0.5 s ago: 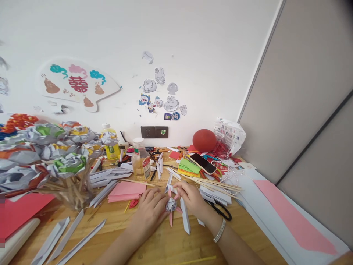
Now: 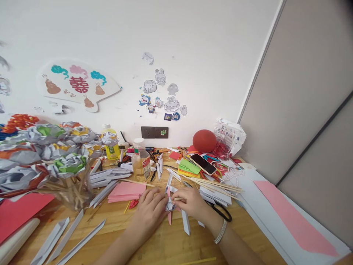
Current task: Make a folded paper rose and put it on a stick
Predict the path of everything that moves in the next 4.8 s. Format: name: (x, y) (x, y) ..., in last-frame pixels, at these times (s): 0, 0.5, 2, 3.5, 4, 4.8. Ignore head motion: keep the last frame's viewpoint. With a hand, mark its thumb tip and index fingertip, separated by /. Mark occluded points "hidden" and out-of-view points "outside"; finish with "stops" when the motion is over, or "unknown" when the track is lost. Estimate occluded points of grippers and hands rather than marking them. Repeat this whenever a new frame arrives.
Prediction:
right hand: (173, 202)/(172, 203) (172, 201)/(171, 202) (175, 202)/(172, 202) (173, 197)/(171, 205) (171, 205)/(169, 207) (166, 206)/(170, 206)

